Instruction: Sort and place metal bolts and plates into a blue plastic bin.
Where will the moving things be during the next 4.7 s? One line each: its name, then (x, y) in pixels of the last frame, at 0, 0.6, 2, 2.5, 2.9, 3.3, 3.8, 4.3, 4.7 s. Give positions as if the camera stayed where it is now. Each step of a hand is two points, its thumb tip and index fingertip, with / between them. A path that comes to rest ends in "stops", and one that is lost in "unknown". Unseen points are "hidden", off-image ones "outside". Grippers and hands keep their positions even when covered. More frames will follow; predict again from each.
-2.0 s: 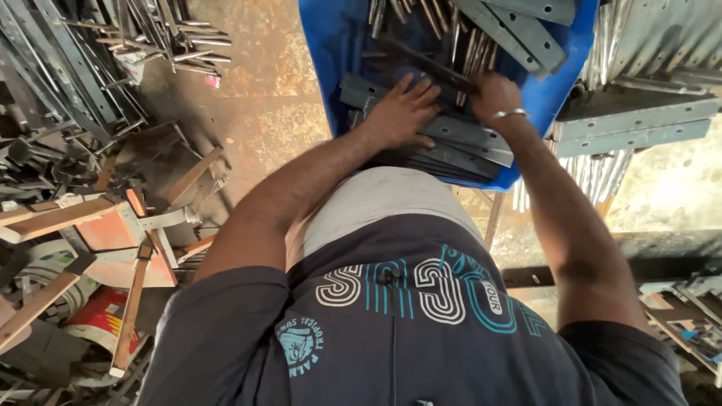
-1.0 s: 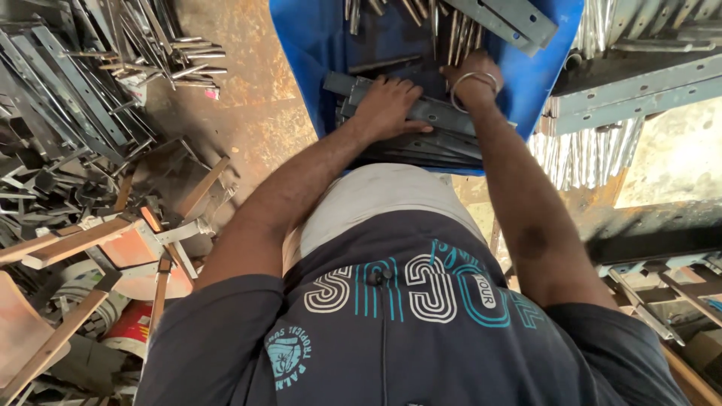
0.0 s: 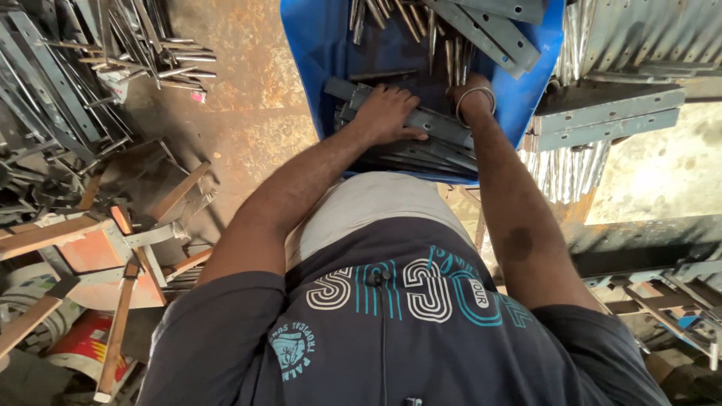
bunch of shiny steel rods: (460, 65) (466, 69) (569, 35) (576, 3) outside outside outside hidden hidden
left hand: (424, 140)/(414, 102) (421, 140)/(410, 102) (418, 123)/(405, 91) (425, 116)/(409, 86) (425, 120)/(407, 92) (425, 119)/(406, 92) (422, 117)/(403, 90) (427, 110)/(408, 81) (437, 118)/(419, 85)
right hand: (448, 91)/(463, 85) (459, 89)/(466, 86) (564, 61)/(581, 58) (558, 26)/(576, 20) outside outside outside (450, 82)/(468, 77) (457, 50)/(469, 59)

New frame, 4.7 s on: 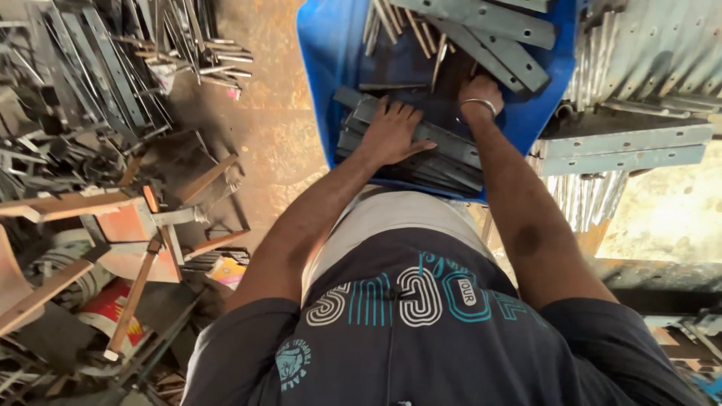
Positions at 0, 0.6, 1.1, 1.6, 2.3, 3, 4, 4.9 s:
small bunch of steel rods: hidden (462, 84) (443, 70) (407, 88) (416, 101) outside hidden hidden
left hand: (433, 146)/(418, 113) (423, 162)/(420, 118) (419, 162)/(419, 116) (418, 164)/(417, 120) (412, 159)/(413, 115) (425, 153)/(408, 113) (428, 144)/(410, 104) (434, 166)/(429, 122)
right hand: (463, 78)/(476, 86) (462, 99)/(470, 94) (432, 79)/(448, 77) (410, 101)/(409, 79) (422, 118)/(427, 107) outside outside (369, 22)/outside

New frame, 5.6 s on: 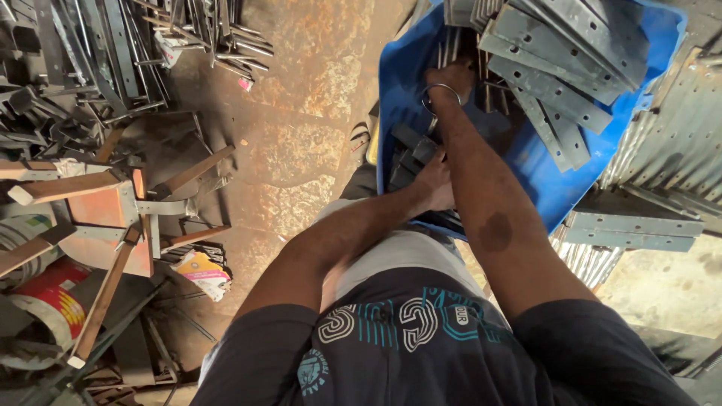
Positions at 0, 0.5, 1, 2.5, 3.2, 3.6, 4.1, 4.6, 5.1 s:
thick bundle of steel rods: (451, 54) (454, 58) (461, 76) (539, 157) (469, 145) (440, 166) (435, 165) (443, 172) (481, 150)
left hand: (463, 204)/(477, 172) (466, 198)/(475, 167) (469, 206)/(474, 162) (441, 146)/(435, 110) (430, 129)/(466, 139) (462, 135)/(469, 128) (460, 163)/(450, 129) (462, 178)/(456, 172) (504, 159)/(501, 154)
right hand: (429, 72)/(474, 59) (440, 78)/(468, 63) (461, 93)/(470, 84) (518, 180)/(527, 166) (451, 166)/(458, 141) (420, 190)/(423, 161) (417, 201)/(447, 149) (428, 207)/(448, 164) (449, 178)/(493, 136)

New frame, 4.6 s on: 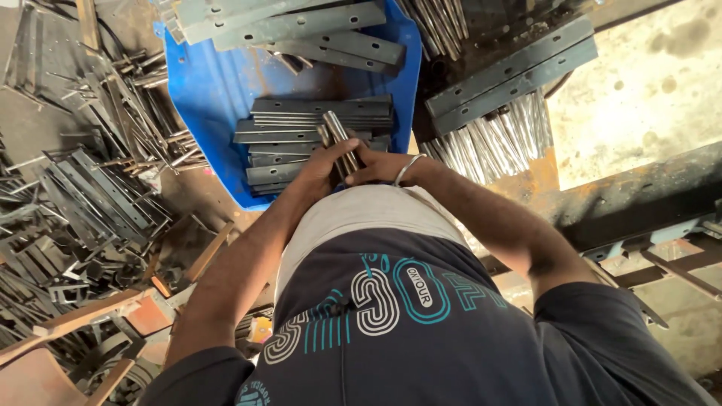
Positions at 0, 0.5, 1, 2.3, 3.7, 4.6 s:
thick bundle of steel rods: (341, 147) (343, 108) (353, 98) (451, 10) (453, 12) (364, 103)
left hand: (353, 140)/(354, 137) (357, 103)/(360, 99) (367, 94)/(369, 85) (309, 110)/(326, 111) (316, 117)/(334, 119) (362, 95)/(381, 98)
right hand: (346, 183)/(351, 135) (341, 149)/(350, 88) (357, 141)/(375, 82) (455, 36)/(474, 20) (453, 47)/(476, 22) (368, 116)/(361, 101)

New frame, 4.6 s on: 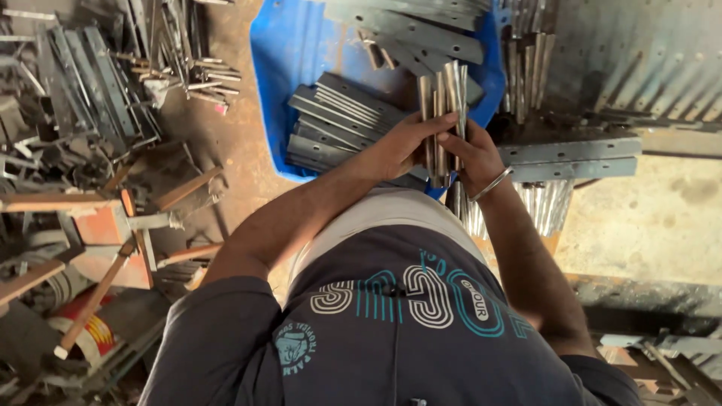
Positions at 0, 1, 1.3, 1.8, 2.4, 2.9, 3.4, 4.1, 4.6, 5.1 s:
thick bundle of steel rods: (443, 122) (430, 120) (431, 119) (432, 121) (391, 108) (419, 85) (413, 94) (445, 132) (471, 145) (527, 74)
left hand: (449, 114)/(457, 124) (411, 125)/(423, 99) (408, 126)/(422, 97) (412, 128)/(425, 100) (414, 110)/(415, 113) (450, 105)/(448, 66) (438, 107)/(437, 84) (458, 149)/(444, 128) (423, 129)/(429, 133) (367, 111)/(376, 115)
right hand: (442, 135)/(439, 118) (441, 132)/(434, 120) (443, 128)/(437, 118) (437, 133)/(432, 118) (395, 156)/(411, 111) (488, 99)/(446, 78) (407, 142)/(454, 93) (419, 154)/(430, 135) (446, 170)/(455, 150) (504, 93)/(520, 80)

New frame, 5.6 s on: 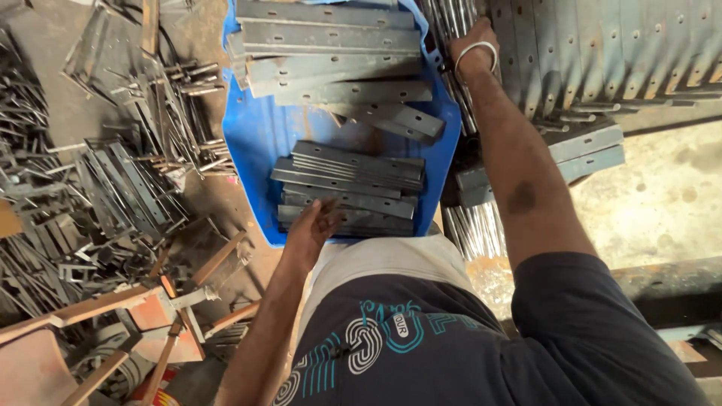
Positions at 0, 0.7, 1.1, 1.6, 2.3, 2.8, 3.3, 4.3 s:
thick bundle of steel rods: (460, 25) (484, 49) (489, 79) (484, 71) (475, 68) (471, 73) (492, 83) (501, 108)
left hand: (315, 204)/(332, 200) (339, 182)/(346, 183) (379, 165)/(375, 168) (382, 177)/(381, 181) (382, 180)/(380, 185) (369, 152)/(358, 145) (269, 147)/(262, 151) (248, 135)/(242, 138)
right hand: (460, 40)/(476, 28) (478, 74)/(500, 64) (474, 109)/(498, 94) (473, 98)/(495, 85) (467, 96)/(488, 83) (459, 104)/(477, 92) (473, 105)/(493, 97) (475, 130)/(502, 130)

